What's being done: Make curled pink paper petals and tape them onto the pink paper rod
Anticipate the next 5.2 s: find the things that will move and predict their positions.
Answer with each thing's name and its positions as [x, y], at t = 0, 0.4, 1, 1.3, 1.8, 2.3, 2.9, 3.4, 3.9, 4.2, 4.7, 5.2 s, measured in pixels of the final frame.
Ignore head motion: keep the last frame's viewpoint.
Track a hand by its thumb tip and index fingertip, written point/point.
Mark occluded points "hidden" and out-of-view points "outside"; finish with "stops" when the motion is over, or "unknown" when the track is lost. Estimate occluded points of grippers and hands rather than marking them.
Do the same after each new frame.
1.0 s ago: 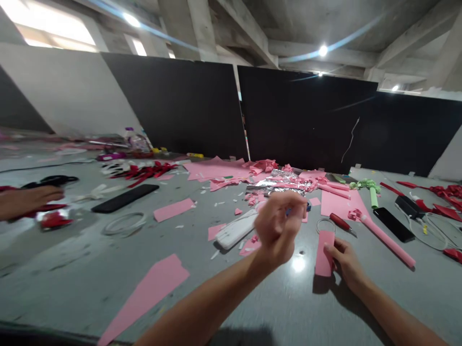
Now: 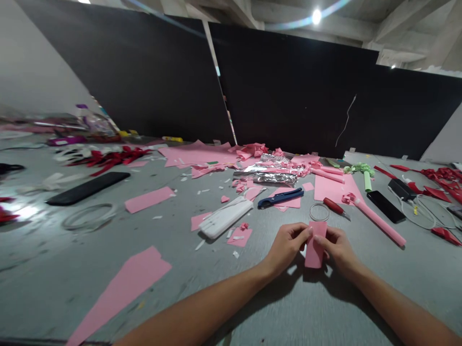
folded pink paper rectangle: [315, 244] [316, 243] [324, 235] [325, 236] [325, 237] [315, 251] [313, 252] [313, 256] stops
left hand: [315, 229]/[313, 242] [315, 229]/[313, 243] [321, 236]/[311, 257] [322, 245]/[312, 261] [321, 243]/[314, 261] [317, 235]/[310, 249] [314, 232]/[309, 247] [316, 236]/[312, 250] [317, 237]/[310, 251] [317, 237]/[313, 251] [316, 235]/[307, 250] [315, 234]/[307, 250]
right hand: [313, 236]/[309, 239] [313, 237]/[309, 238] [323, 227]/[323, 234] [324, 229]/[325, 237] [323, 229]/[325, 240] [311, 243]/[306, 245] [310, 244]/[307, 247] [319, 232]/[324, 254] [322, 232]/[326, 255] [322, 230]/[327, 256] [318, 236]/[323, 258] [317, 236]/[321, 259]

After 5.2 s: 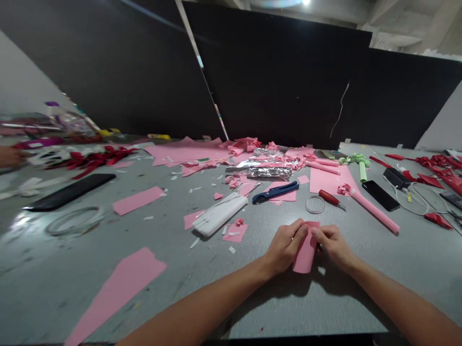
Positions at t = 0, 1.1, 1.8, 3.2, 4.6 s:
folded pink paper rectangle: [306, 248] [305, 244] [304, 243] [300, 236] [297, 228]
left hand: [309, 226]/[302, 241] [306, 224]/[300, 239] [304, 223]/[299, 239] [297, 214]/[294, 231] [293, 208]/[288, 225]
right hand: [311, 228]/[316, 249] [307, 234]/[316, 255] [303, 241]/[310, 260] [302, 241]/[309, 262] [298, 244]/[302, 267]

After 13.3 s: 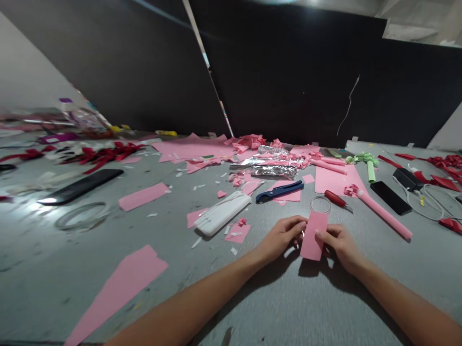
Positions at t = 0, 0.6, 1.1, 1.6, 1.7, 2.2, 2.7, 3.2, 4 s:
folded pink paper rectangle: [315, 235] [314, 235] [312, 234] [308, 233] [308, 231] [303, 232] [301, 229] [301, 228] [305, 230]
left hand: [310, 223]/[312, 228] [310, 224]/[308, 232] [312, 229]/[308, 233] [311, 225]/[312, 234] [310, 224]/[312, 233] [310, 225]/[305, 235] [308, 220]/[303, 233] [305, 217]/[300, 230] [305, 217]/[297, 233]
right hand: [314, 230]/[314, 245] [311, 230]/[312, 244] [311, 231]/[308, 242] [311, 229]/[312, 240] [310, 230]/[312, 243] [306, 237]/[311, 254] [304, 240]/[309, 257] [305, 239]/[311, 257] [307, 235]/[313, 252]

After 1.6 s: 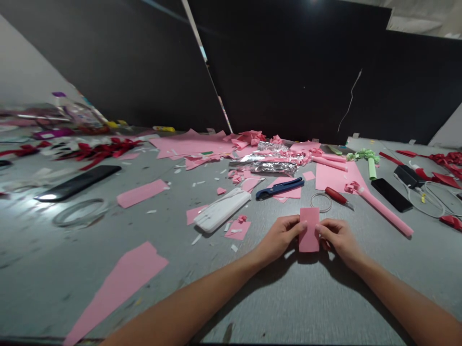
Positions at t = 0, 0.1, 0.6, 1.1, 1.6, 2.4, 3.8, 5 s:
folded pink paper rectangle: [309, 230] [308, 228] [304, 229] [302, 227] [301, 225] [306, 227] [311, 241] [310, 227]
left hand: [312, 223]/[313, 231] [311, 221]/[312, 230] [311, 222]/[306, 232] [309, 218]/[304, 230] [306, 214]/[301, 227] [306, 214]/[298, 230] [312, 227]/[304, 239] [312, 233]/[309, 225]
right hand: [312, 226]/[313, 237] [311, 228]/[313, 240] [307, 234]/[311, 251] [305, 237]/[310, 254] [306, 236]/[311, 254] [308, 232]/[313, 249] [314, 225]/[316, 242] [305, 236]/[305, 229]

